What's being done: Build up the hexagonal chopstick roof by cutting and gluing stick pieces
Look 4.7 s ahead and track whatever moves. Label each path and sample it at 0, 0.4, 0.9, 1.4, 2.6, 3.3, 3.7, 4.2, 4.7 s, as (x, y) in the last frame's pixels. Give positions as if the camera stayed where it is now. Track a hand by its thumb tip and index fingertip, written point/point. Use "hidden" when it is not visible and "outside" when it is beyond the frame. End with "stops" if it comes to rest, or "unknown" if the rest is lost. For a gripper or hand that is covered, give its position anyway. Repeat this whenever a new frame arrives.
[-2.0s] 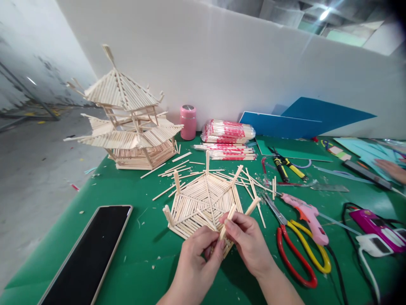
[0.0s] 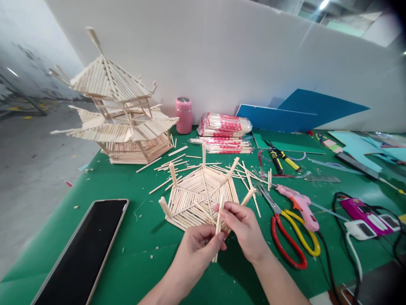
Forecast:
small bundle of wooden chopstick pieces: (218, 227) (226, 221) (222, 219) (207, 213) (222, 210) (206, 216) (213, 221) (225, 234) (223, 230)
left hand: (229, 232)/(229, 251) (223, 231)/(232, 240) (226, 233)/(224, 236) (214, 220)/(212, 226) (208, 219)/(207, 233) (208, 217)/(210, 220) (219, 227)/(224, 237) (224, 233)/(238, 244) (225, 230)/(235, 235)
right hand: (221, 211)/(214, 213) (228, 203)/(224, 206) (222, 202)/(219, 209) (218, 235)/(219, 239) (228, 232)/(228, 241) (219, 230)/(215, 227) (234, 204)/(232, 217) (220, 209)/(222, 190) (231, 198)/(221, 199)

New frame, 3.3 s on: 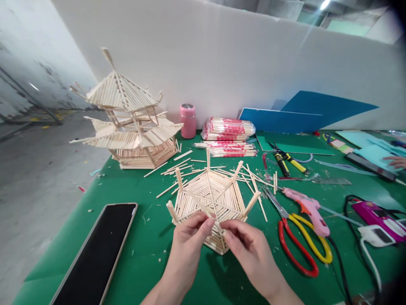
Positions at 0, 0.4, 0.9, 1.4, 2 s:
small bundle of wooden chopstick pieces: (213, 219) (219, 225) (232, 238) (229, 233) (228, 234)
left hand: (214, 221)/(216, 224) (225, 231)/(231, 240) (230, 237)/(244, 248) (231, 233)/(241, 239) (234, 234)/(239, 258)
right hand: (226, 234)/(221, 231) (239, 208)/(238, 221) (226, 212)/(227, 194) (236, 202)/(226, 202) (230, 203)/(224, 215)

